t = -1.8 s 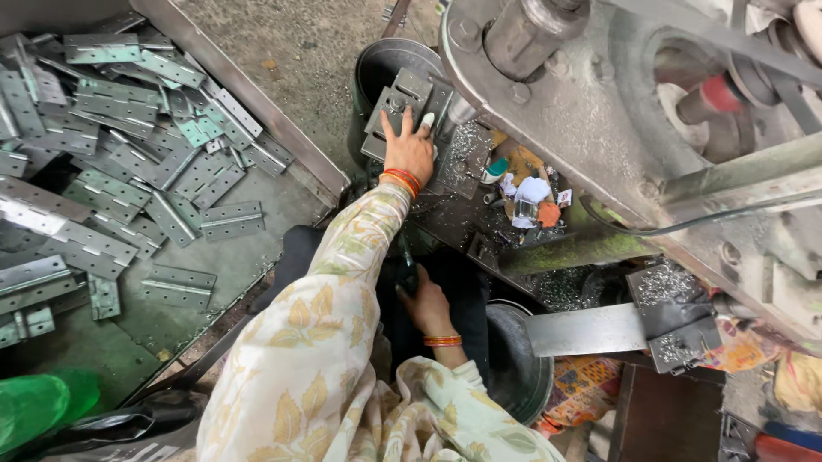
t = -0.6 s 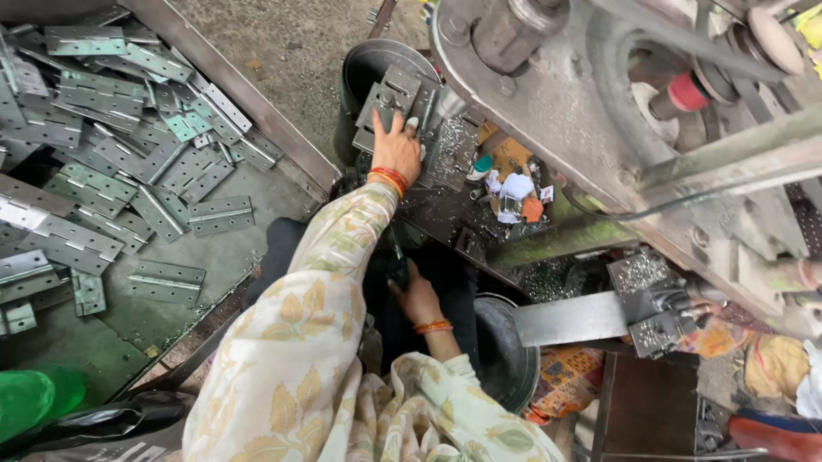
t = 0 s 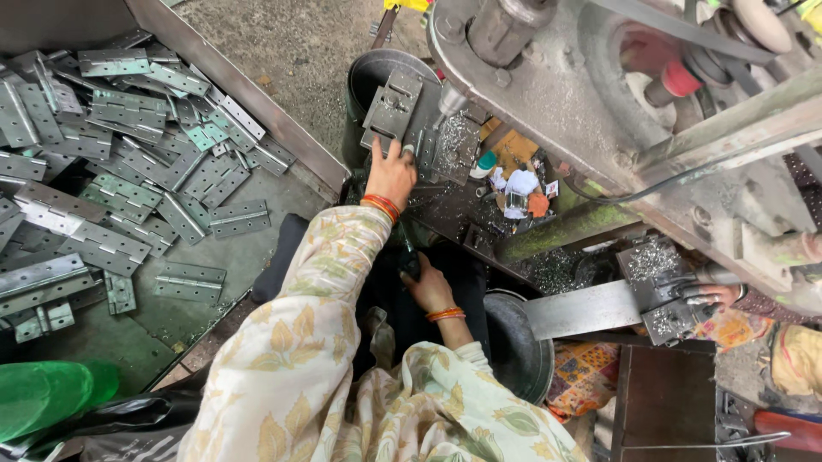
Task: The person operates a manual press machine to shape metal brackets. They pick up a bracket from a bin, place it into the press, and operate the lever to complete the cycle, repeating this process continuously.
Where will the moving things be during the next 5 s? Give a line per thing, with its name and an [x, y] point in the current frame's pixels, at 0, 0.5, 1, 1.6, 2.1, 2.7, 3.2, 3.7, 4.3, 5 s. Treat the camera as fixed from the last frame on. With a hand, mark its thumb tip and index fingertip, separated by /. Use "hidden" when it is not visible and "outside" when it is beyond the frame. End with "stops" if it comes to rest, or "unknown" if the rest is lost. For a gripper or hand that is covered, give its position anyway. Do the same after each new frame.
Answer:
steel hinge: [421, 151] [440, 160] [424, 155] [427, 144] [423, 131] [427, 128] [427, 115] hidden hidden hidden
steel hinge: [239, 218] [239, 218] [239, 218] [239, 218] [239, 218] [239, 218] [239, 218] [239, 218] [253, 250] [258, 267]
press lever with black grip: [410, 262] [414, 266] [406, 270] [398, 274] [394, 278] [396, 285] [400, 282] [419, 277] [413, 274] [413, 281]
left hand: [406, 174]/[406, 166] [413, 154]/[414, 138] [412, 180]/[411, 162] [416, 162]/[411, 153] [416, 156]/[414, 149] [417, 153]/[414, 147] [424, 151]/[418, 147] [367, 155]/[369, 139] [270, 255]/[249, 230] [256, 259]/[235, 232]
right hand: [402, 273]/[420, 251] [455, 187]/[467, 173] [427, 192]/[430, 175] [387, 293]/[405, 267] [387, 293]/[405, 265] [385, 299]/[401, 273] [389, 296]/[407, 269] [413, 289]/[419, 271] [414, 283]/[413, 268] [410, 290]/[414, 271]

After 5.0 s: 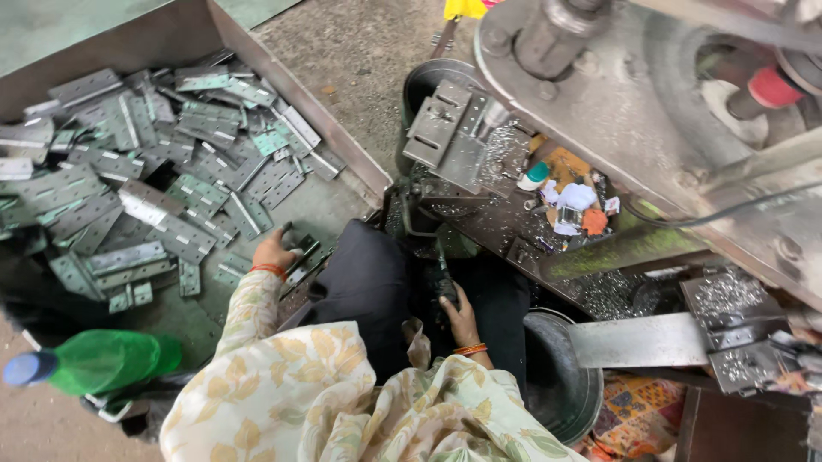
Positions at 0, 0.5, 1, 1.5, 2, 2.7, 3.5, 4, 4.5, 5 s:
steel hinge: [301, 261] [361, 161] [477, 131] [459, 121] [457, 123] [453, 114] [449, 112] [455, 103] [456, 116] [458, 117]
press lever with black grip: [446, 289] [443, 287] [445, 285] [434, 277] [427, 289] [430, 277] [439, 272] [430, 280] [426, 286] [434, 281]
left hand: [302, 253]/[286, 227] [359, 176]/[351, 137] [441, 167]/[446, 147] [453, 169]/[448, 168] [451, 173]/[449, 163] [454, 158]/[452, 151] [459, 167]/[454, 163] [456, 160]/[454, 157] stops
right hand: [442, 297]/[448, 280] [438, 300]/[445, 282] [438, 298]/[444, 280] [423, 293]/[445, 270] [417, 295]/[438, 276] [421, 291]/[440, 273] [430, 285]/[448, 266] [420, 296]/[440, 273] [418, 298]/[437, 276] [426, 297]/[445, 275]

